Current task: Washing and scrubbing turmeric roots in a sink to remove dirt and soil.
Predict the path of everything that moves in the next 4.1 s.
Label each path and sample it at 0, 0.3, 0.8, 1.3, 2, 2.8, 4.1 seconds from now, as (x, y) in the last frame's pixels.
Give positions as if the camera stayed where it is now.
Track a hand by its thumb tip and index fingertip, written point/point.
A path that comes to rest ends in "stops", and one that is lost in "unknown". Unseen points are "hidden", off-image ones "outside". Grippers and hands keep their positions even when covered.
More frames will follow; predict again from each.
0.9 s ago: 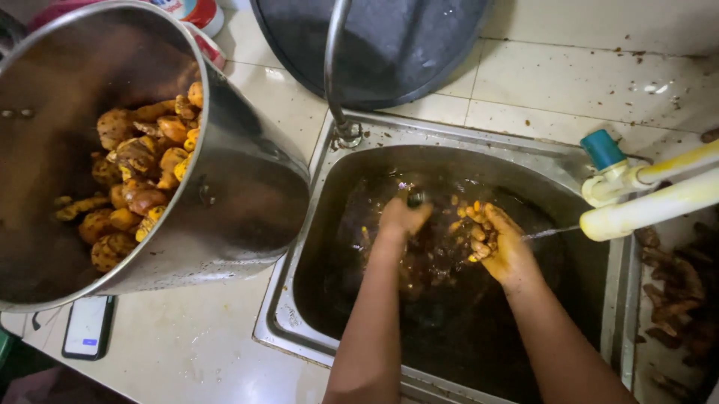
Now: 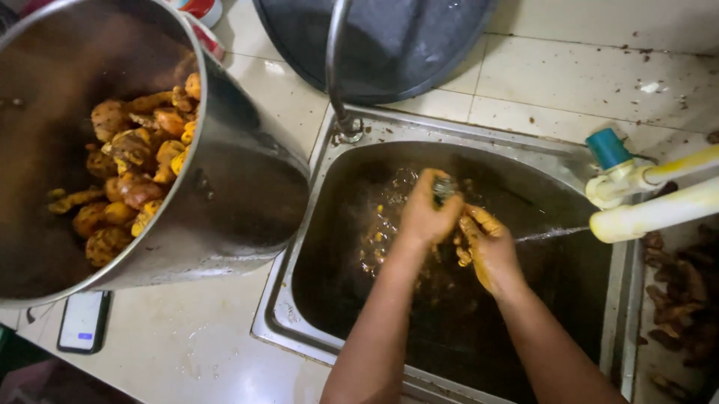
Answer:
steel wool scrubber: (444, 189) (442, 187) (439, 179) (435, 179) (429, 179) (406, 186) hidden
handful of small turmeric roots: (467, 238) (468, 233) (461, 233) (466, 232) (470, 227) (475, 231) (482, 228)
left hand: (457, 199)/(447, 179) (458, 200)/(448, 180) (449, 186)/(435, 173) (400, 206)/(381, 178) (441, 188)/(423, 175) (413, 194)/(391, 180) (408, 209)/(396, 189)
right hand: (461, 218)/(458, 206) (458, 217)/(457, 208) (454, 226)/(453, 213) (461, 221)/(454, 202) (471, 214)/(465, 203) (476, 214)/(466, 201) (493, 206)/(478, 194)

